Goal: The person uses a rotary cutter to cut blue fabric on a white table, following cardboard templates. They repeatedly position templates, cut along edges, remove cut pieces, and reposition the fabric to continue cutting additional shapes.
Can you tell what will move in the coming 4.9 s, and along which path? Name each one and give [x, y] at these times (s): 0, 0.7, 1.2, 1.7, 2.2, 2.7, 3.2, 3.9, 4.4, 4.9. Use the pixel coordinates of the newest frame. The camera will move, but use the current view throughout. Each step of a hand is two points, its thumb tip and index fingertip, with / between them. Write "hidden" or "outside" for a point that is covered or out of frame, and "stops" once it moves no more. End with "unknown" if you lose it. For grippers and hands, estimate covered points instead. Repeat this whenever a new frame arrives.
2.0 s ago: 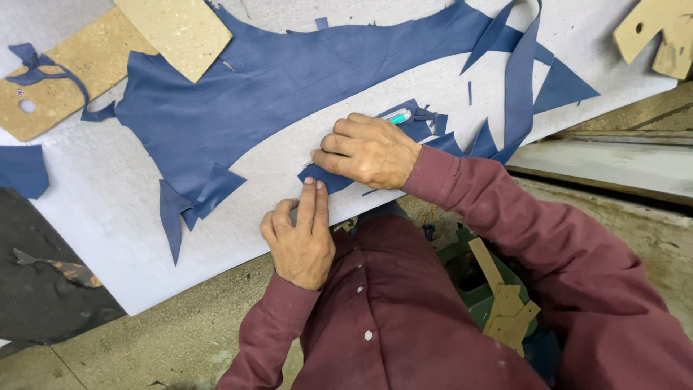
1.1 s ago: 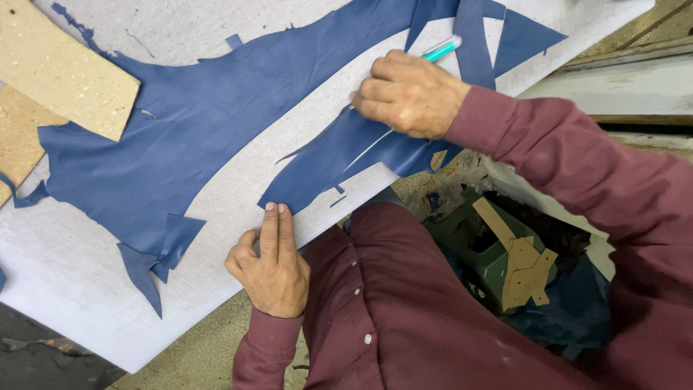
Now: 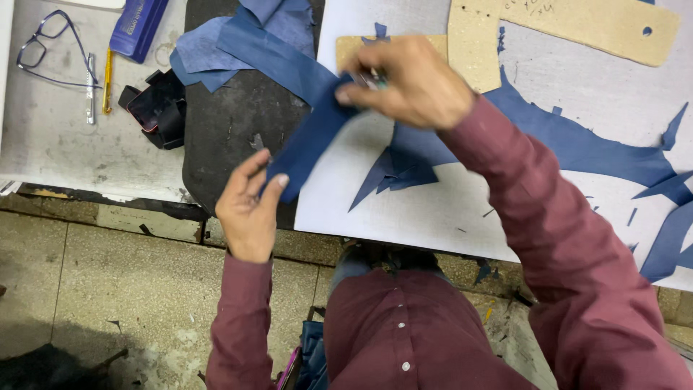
teal-handled cutter knife: [374, 79] [543, 340] [628, 281] [594, 305] [633, 260] [546, 252] [428, 229] [542, 304] [553, 297] [555, 232]
short blue fabric band: [311, 135] [292, 140] stops
long curved blue fabric strip: [667, 241] [667, 241] [657, 223] [543, 214] [537, 218] [536, 219] [536, 219] [541, 222] [519, 220] [520, 224]
jagged folded blue fabric offcut: [637, 264] [637, 264] [629, 274] [449, 188] [402, 191] [400, 196] [395, 196] [370, 188] stops
left hand: [285, 175]/[264, 143] [467, 257]/[474, 245] [561, 255]/[555, 243] [408, 188]/[395, 174] [373, 194]/[373, 186] [387, 212]/[382, 208] [376, 210]/[371, 208] [428, 221]/[416, 216] [410, 214]/[400, 203] [417, 213]/[406, 211]
right hand: [351, 101]/[352, 86] [526, 322]/[539, 309] [623, 264]/[637, 261] [579, 284]/[590, 271] [619, 235]/[639, 234] [554, 268]/[561, 244] [427, 259]/[434, 230] [535, 302]/[544, 294] [547, 284]/[556, 276] [552, 252]/[560, 241]

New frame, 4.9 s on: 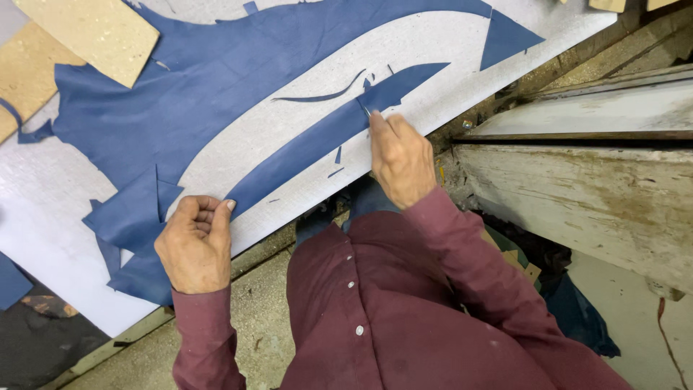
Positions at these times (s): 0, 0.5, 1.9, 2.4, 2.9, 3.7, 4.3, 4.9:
teal-handled cutter knife: [368, 113] [263, 191] [373, 186] [354, 164] [351, 178] [473, 114] outside [500, 26]
large blue fabric sheet: [222, 70] [222, 70] [222, 70] [222, 70] [222, 70] [222, 70] [259, 61] [305, 49]
long curved blue fabric strip: [325, 135] [310, 145] [324, 137] outside outside hidden hidden hidden
jagged folded blue fabric offcut: [135, 230] [135, 230] [135, 230] [135, 230] [135, 230] [135, 230] [118, 224] [155, 212]
small triangular blue fabric scrap: hidden hidden [201, 226] [201, 226] [201, 226] [462, 182] hidden hidden
small pointed blue fabric scrap: hidden [401, 81] [401, 81] [401, 81] [401, 81] [460, 185] hidden hidden
left hand: [229, 201]/[218, 208] [230, 203]/[220, 207] [299, 175]/[276, 163] outside [190, 257]/[142, 253] [421, 200]/[422, 190] [160, 205]/[145, 182] [218, 193]/[181, 169]
right hand: [379, 133]/[378, 118] [274, 212]/[270, 191] [350, 189]/[356, 164] [331, 168]/[333, 151] [328, 183]/[328, 162] [445, 130]/[439, 109] [421, 5]/[434, 11] [476, 21]/[492, 23]

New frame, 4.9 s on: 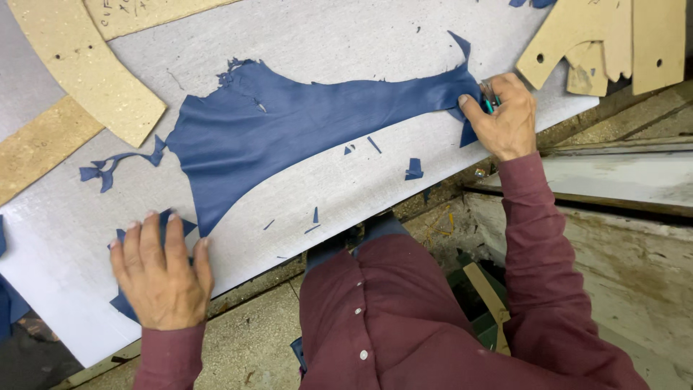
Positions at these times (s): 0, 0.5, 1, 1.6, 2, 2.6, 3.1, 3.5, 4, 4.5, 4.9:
teal-handled cutter knife: [488, 103] [493, 106] [511, 124] [404, 156] [394, 157] [418, 225] [552, 152] [580, 118] [592, 118] [582, 157] [443, 99]
rectangular cardboard template with round hole: hidden hidden hidden hidden hidden hidden [622, 38] [610, 28] outside [521, 66] [344, 150]
curved cardboard template with handwriting: [568, 27] [568, 27] [568, 27] [568, 27] [568, 27] [568, 27] [568, 27] outside outside [563, 6] [563, 6]
left hand: [210, 237]/[178, 215] [310, 201]/[244, 151] [452, 175]/[408, 103] [279, 172]/[202, 132] [287, 200]/[212, 163] [283, 234]/[241, 195] [481, 150]/[463, 92] [544, 66]/[541, 3] [531, 50]/[514, 10] [477, 90]/[443, 52] [276, 215]/[259, 197]
right hand: [465, 97]/[481, 99] [476, 90]/[485, 96] [496, 109]/[504, 105] [312, 170]/[308, 120] [296, 172]/[298, 104] [407, 217]/[414, 196] [541, 136]/[553, 119] [571, 71]/[578, 51] [592, 69]/[597, 60] [563, 138]/[552, 119] [415, 103]/[414, 85]

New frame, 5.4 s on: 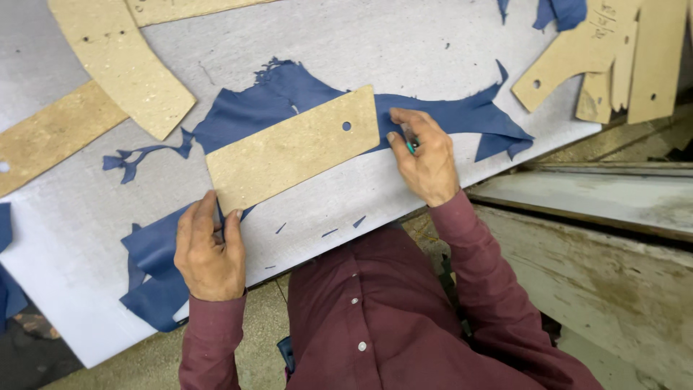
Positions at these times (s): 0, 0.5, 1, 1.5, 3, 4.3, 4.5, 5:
teal-handled cutter knife: [410, 144] [406, 142] [392, 160] [528, 133] [576, 151] [396, 149] [396, 149] [393, 156]
rectangular cardboard template with round hole: [292, 149] [296, 148] [305, 168] [486, 39] stops
rectangular cardboard template with triangular hole: hidden hidden hidden hidden [524, 115] [293, 148] stops
left hand: [236, 214]/[212, 193] [240, 209]/[214, 187] [218, 213]/[198, 195] [355, 181]/[339, 150] [474, 179]/[474, 147] [247, 210]/[216, 163] [245, 210]/[214, 162] [242, 209]/[204, 160]
right hand: [394, 135]/[395, 109] [382, 140]/[383, 111] [374, 151]/[369, 139] [520, 114]/[531, 97] [547, 142]/[555, 109] [382, 141]/[381, 128] [381, 143]/[379, 129] [379, 148]/[378, 134]

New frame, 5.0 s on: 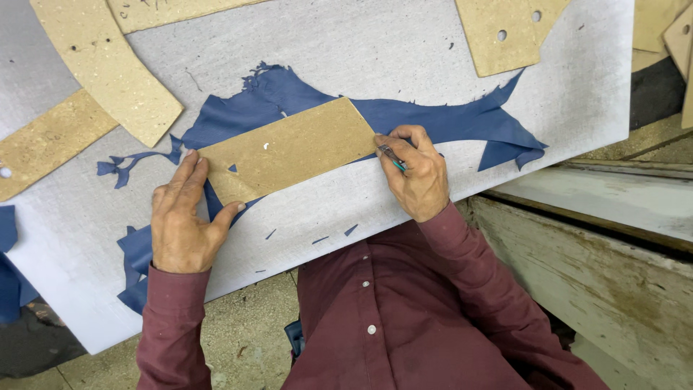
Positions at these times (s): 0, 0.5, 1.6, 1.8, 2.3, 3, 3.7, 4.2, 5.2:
teal-handled cutter knife: [394, 159] [395, 158] [391, 159] [406, 163] [328, 112] [470, 78] [402, 172] [338, 192] [366, 218]
rectangular cardboard template with triangular hole: [287, 149] [286, 149] [283, 149] [284, 149] [275, 156] [293, 155] [291, 150] [318, 142] [299, 151]
left hand: [240, 210]/[202, 161] [236, 206]/[201, 160] [223, 206]/[211, 181] [220, 207]/[204, 181] [354, 233]/[311, 163] [353, 243]/[315, 169] [340, 236]/[330, 151] [284, 144]/[331, 134] [262, 136]/[315, 126]
right hand: [380, 151]/[379, 136] [380, 150]/[378, 136] [378, 154]/[376, 138] [398, 160]/[395, 131] [272, 140]/[251, 126] [398, 92]/[383, 84] [409, 187]/[404, 165] [292, 213]/[270, 200] [356, 215]/[356, 201]

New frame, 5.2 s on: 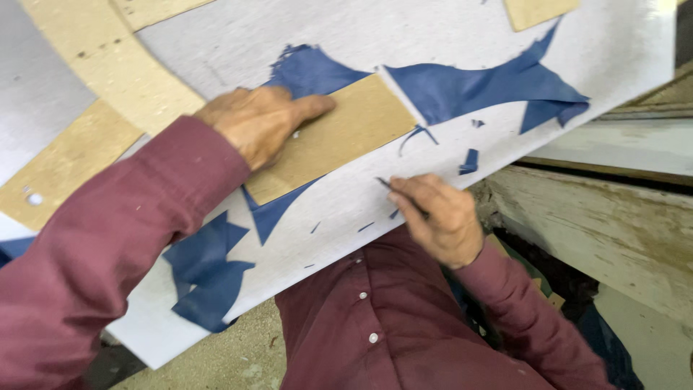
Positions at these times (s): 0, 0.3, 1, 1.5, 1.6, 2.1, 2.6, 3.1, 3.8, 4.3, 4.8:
teal-handled cutter knife: [405, 197] [390, 193] [355, 184] [388, 122] [504, 85] [553, 118] [541, 136] [384, 121] [371, 267] [265, 178] [42, 72]
rectangular cardboard template with triangular hole: [330, 135] [351, 128] [325, 133] [332, 136] [413, 68] [523, 28] [479, 73] [317, 151] outside outside hidden
rectangular blue fabric panel: hidden hidden hidden [289, 174] [289, 174] [325, 130] [342, 129] [328, 169] outside outside hidden
forked blue fabric offcut: [498, 87] [498, 87] [498, 87] [498, 87] [561, 85] [524, 60] stops
left hand: [286, 125]/[338, 107] [309, 116]/[363, 100] [253, 121]/[246, 61] [192, 80]/[199, 80] [228, 109]/[222, 97] [290, 143]/[257, 120] [298, 145]/[285, 144] [277, 201]/[284, 163] outside outside outside
right hand: [393, 195]/[393, 181] [262, 199]/[262, 186] [344, 193]/[350, 167] [383, 134]/[384, 94] [451, 82]/[460, 71] [540, 71]/[538, 71] [509, 103]/[512, 91] [338, 130]/[331, 92] [344, 263]/[339, 238] [243, 185]/[237, 141] outside

